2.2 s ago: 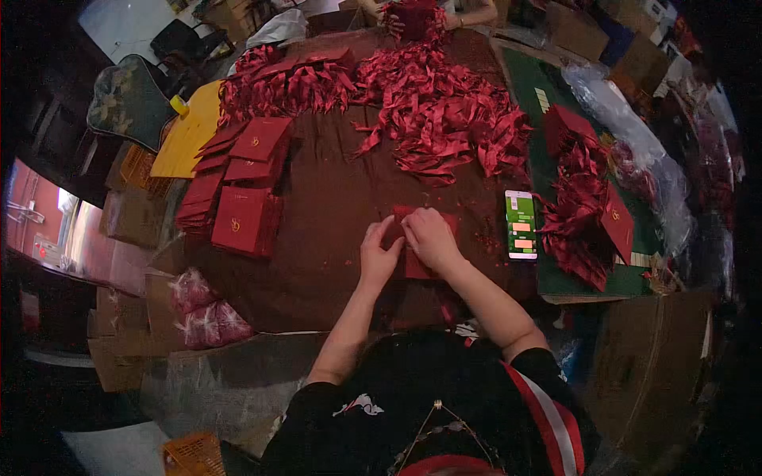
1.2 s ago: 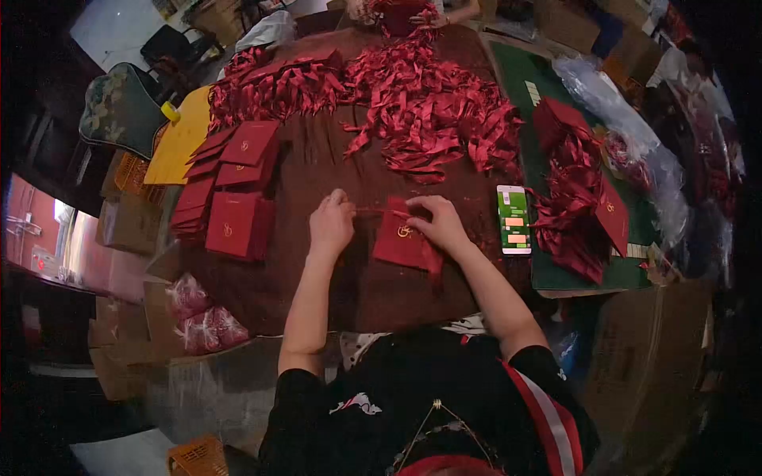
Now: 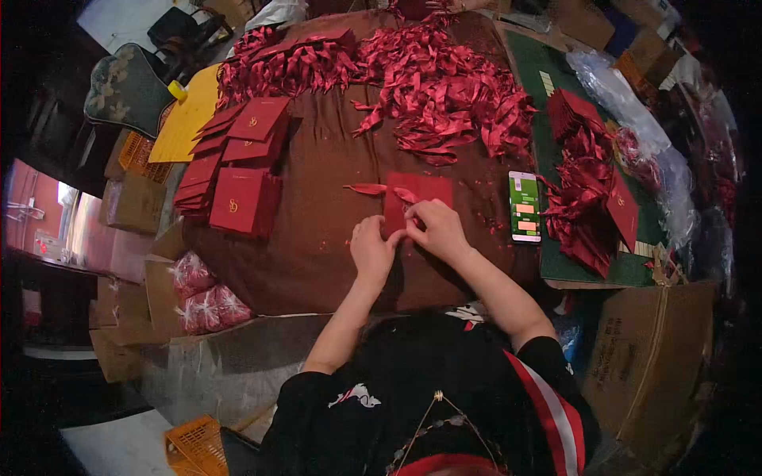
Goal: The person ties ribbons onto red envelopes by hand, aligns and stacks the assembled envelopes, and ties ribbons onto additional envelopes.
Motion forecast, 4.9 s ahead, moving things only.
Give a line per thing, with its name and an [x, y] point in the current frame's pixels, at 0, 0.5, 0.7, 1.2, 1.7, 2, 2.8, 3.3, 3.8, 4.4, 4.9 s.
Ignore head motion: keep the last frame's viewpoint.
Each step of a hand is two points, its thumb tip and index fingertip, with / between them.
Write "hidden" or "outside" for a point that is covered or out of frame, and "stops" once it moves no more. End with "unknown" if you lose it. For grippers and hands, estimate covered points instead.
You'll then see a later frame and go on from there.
red envelope with gold logo: [419, 205] [419, 205] [418, 204] [422, 204] [427, 204] [422, 204] [426, 219] [400, 217] [407, 226] [410, 237] [413, 239]
red satin ribbon: [398, 194] [392, 194] [393, 193] [382, 189] [386, 188] [382, 188] [378, 201] hidden hidden hidden hidden
red satin ribbon: hidden hidden hidden hidden hidden hidden hidden [471, 81] [489, 195] [469, 208] [469, 207]
left hand: [401, 231]/[381, 218] [394, 233]/[383, 219] [393, 235]/[383, 220] [382, 232]/[386, 220] [389, 224]/[387, 212] [382, 221]/[382, 216] [406, 259]/[410, 236] [362, 216]/[359, 204] [377, 197]/[363, 180] [386, 226]/[374, 207] [392, 229]/[379, 211]
right hand: [409, 223]/[412, 217] [397, 228]/[401, 219] [396, 232]/[401, 224] [400, 222]/[405, 217] [405, 224]/[408, 208] [410, 228]/[429, 172] [403, 147]/[404, 140] [474, 66]/[468, 67] [420, 190]/[418, 176] [395, 212]/[399, 207] [393, 217]/[396, 211]

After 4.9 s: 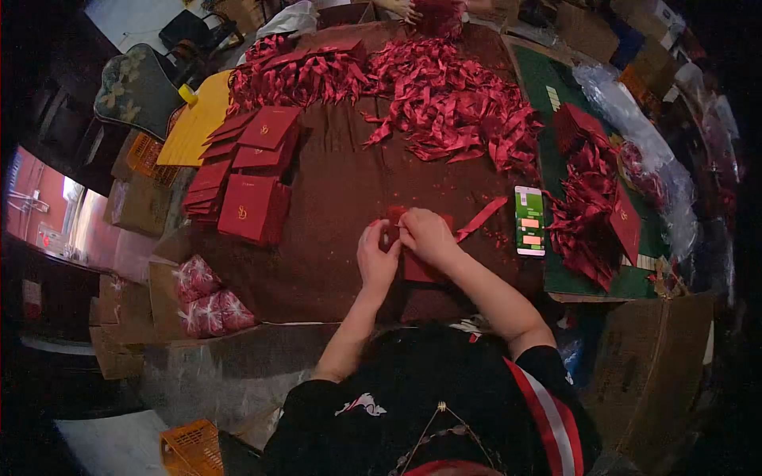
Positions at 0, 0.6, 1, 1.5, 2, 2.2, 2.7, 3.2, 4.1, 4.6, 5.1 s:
red envelope with gold logo: [420, 252] [422, 256] [422, 251] [427, 243] [425, 243] [427, 240] [423, 229] [419, 228] [422, 223] stops
red satin ribbon: [476, 221] [481, 219] [484, 224] [488, 227] [389, 216] [386, 214] [412, 213] [390, 203] [381, 198] [379, 197] [380, 204]
left hand: [400, 242]/[387, 223] [399, 242]/[389, 222] [393, 238]/[395, 220] [400, 230]/[397, 219] [338, 207]/[334, 206] [392, 240]/[377, 219] [396, 246]/[384, 226] [402, 251]/[381, 234] [399, 252]/[383, 238] [397, 251]/[386, 236] [385, 250]/[387, 238]
right hand: [401, 230]/[405, 224] [401, 230]/[403, 224] [403, 226]/[406, 219] [412, 223]/[411, 219] [415, 233]/[413, 212] [416, 231]/[415, 209] [478, 251]/[468, 245] [430, 234]/[426, 226] [404, 240]/[398, 230] [402, 240]/[403, 225] [402, 239]/[408, 230]

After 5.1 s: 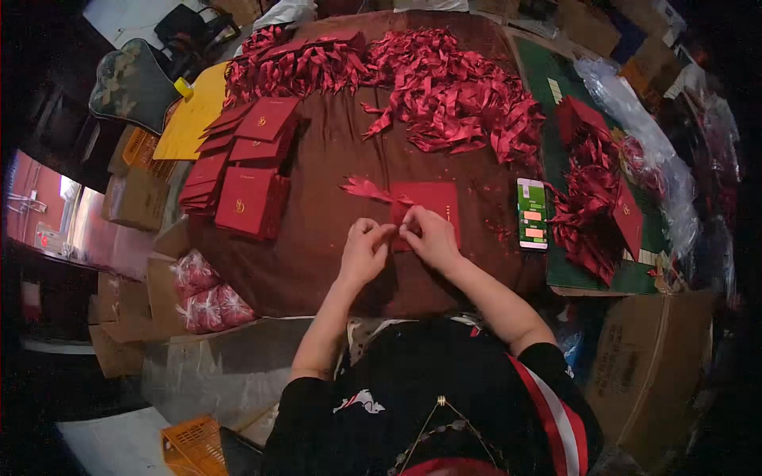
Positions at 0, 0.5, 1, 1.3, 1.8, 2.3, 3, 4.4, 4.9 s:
red envelope with gold logo: [425, 214] [429, 215] [431, 214] [443, 210] [643, 192] [620, 216] [608, 224] hidden hidden
red satin ribbon: [381, 195] [378, 228] [375, 194] [396, 190] hidden hidden hidden hidden hidden
stack of red envelopes with ribbons: [601, 224] [601, 224] [601, 224] [601, 224] [601, 224] [601, 224] [589, 236] [404, 175] [410, 177]
left hand: [387, 242]/[389, 231] [352, 227]/[350, 225] [402, 224]/[382, 209] [415, 216]/[409, 203] [631, 185]/[631, 181] [612, 214]/[607, 190] [595, 214]/[599, 188] [383, 222]/[333, 124] [406, 219]/[352, 144]
right hand: [404, 231]/[410, 222] [414, 243]/[421, 215] [450, 223]/[463, 199] [462, 241]/[473, 217] [670, 237]/[663, 233] [634, 234]/[620, 256] [611, 235]/[611, 226] [426, 200]/[440, 149] [428, 229]/[454, 145]

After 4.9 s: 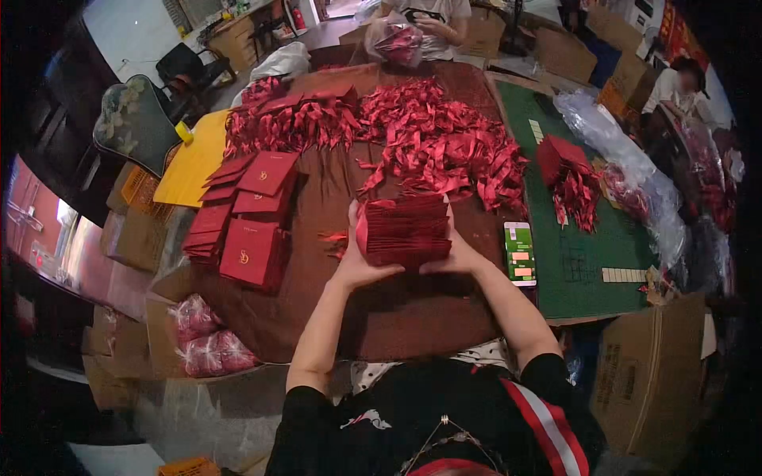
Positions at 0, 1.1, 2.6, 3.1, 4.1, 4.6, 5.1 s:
stack of red envelopes with ribbons: [405, 231] [402, 236] [407, 232] [410, 241] [419, 239] [415, 239] [420, 248]
left hand: [402, 270]/[350, 202] [395, 274]/[356, 208] [349, 210]/[359, 185] [341, 247]/[328, 229] [413, 267]/[401, 250] [406, 270]/[391, 228] [416, 280]/[387, 238]
right hand: [423, 278]/[443, 198] [416, 251]/[422, 202] [423, 259]/[438, 190] [417, 241]/[434, 208] [402, 315]/[428, 260] [442, 233]/[455, 203] [442, 230]/[449, 191]

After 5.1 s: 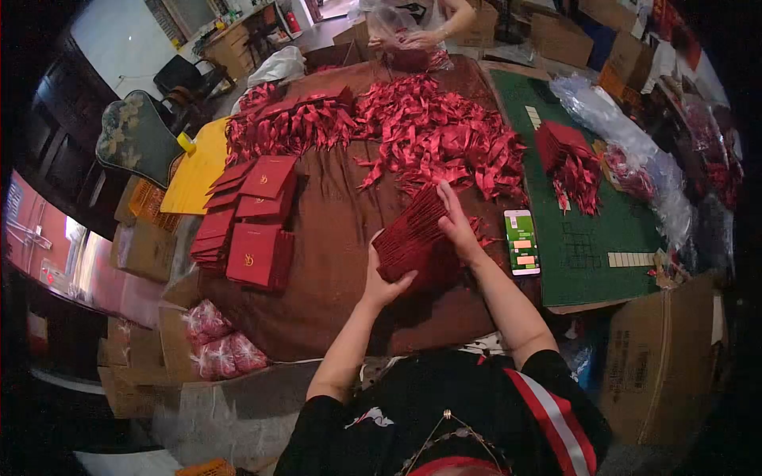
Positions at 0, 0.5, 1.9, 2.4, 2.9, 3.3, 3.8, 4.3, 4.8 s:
stack of red envelopes with ribbons: [418, 240] [412, 235] [414, 252] [416, 245] [393, 241] [371, 242] [387, 242] [379, 280] [470, 282]
left hand: [415, 273]/[385, 233] [409, 264]/[378, 220] [419, 269]/[385, 237] [418, 265]/[390, 233] [387, 252]/[365, 226] [351, 250]/[337, 227] [383, 257]/[357, 232] [379, 285]/[357, 251] [466, 277]/[457, 234]
right hand: [437, 222]/[444, 182] [437, 236]/[440, 194] [443, 223]/[433, 213] [438, 217]/[428, 213] [459, 205]/[462, 178] [433, 275]/[425, 220] [412, 251]/[416, 186] [409, 293]/[401, 223] [503, 286]/[506, 256]

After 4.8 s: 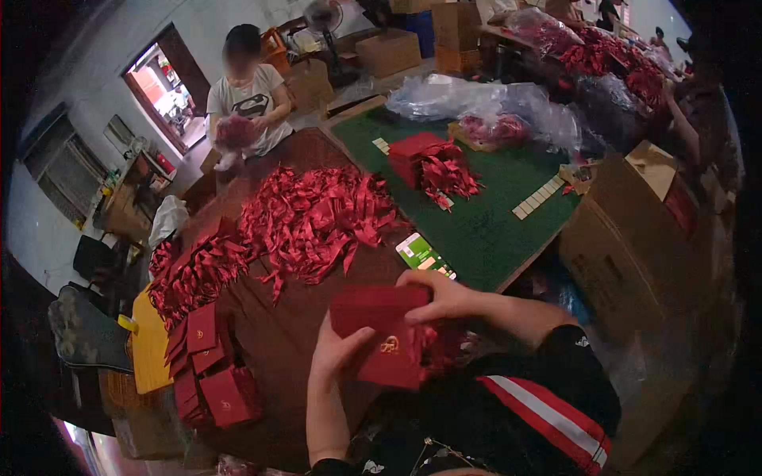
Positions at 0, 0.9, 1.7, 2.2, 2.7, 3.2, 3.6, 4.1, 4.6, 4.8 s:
stack of red envelopes with ribbons: [381, 333] [475, 130] [460, 136] stops
left hand: [373, 332]/[351, 301] [340, 342]/[350, 337] [336, 342]/[343, 341] [346, 348]/[352, 347] [349, 354]/[353, 349] [229, 423]/[216, 437] [222, 411]/[219, 419] [210, 430]/[192, 448] [261, 449]/[175, 405] outside/[196, 450]
right hand: [408, 320]/[398, 294] [495, 125]/[487, 127] [475, 122]/[476, 133] [513, 130]/[511, 131] [394, 202]/[390, 195] [347, 358]/[337, 352] [234, 366]/[240, 360] [255, 369]/[258, 352] [333, 355]/[330, 340] [342, 348]/[341, 337]

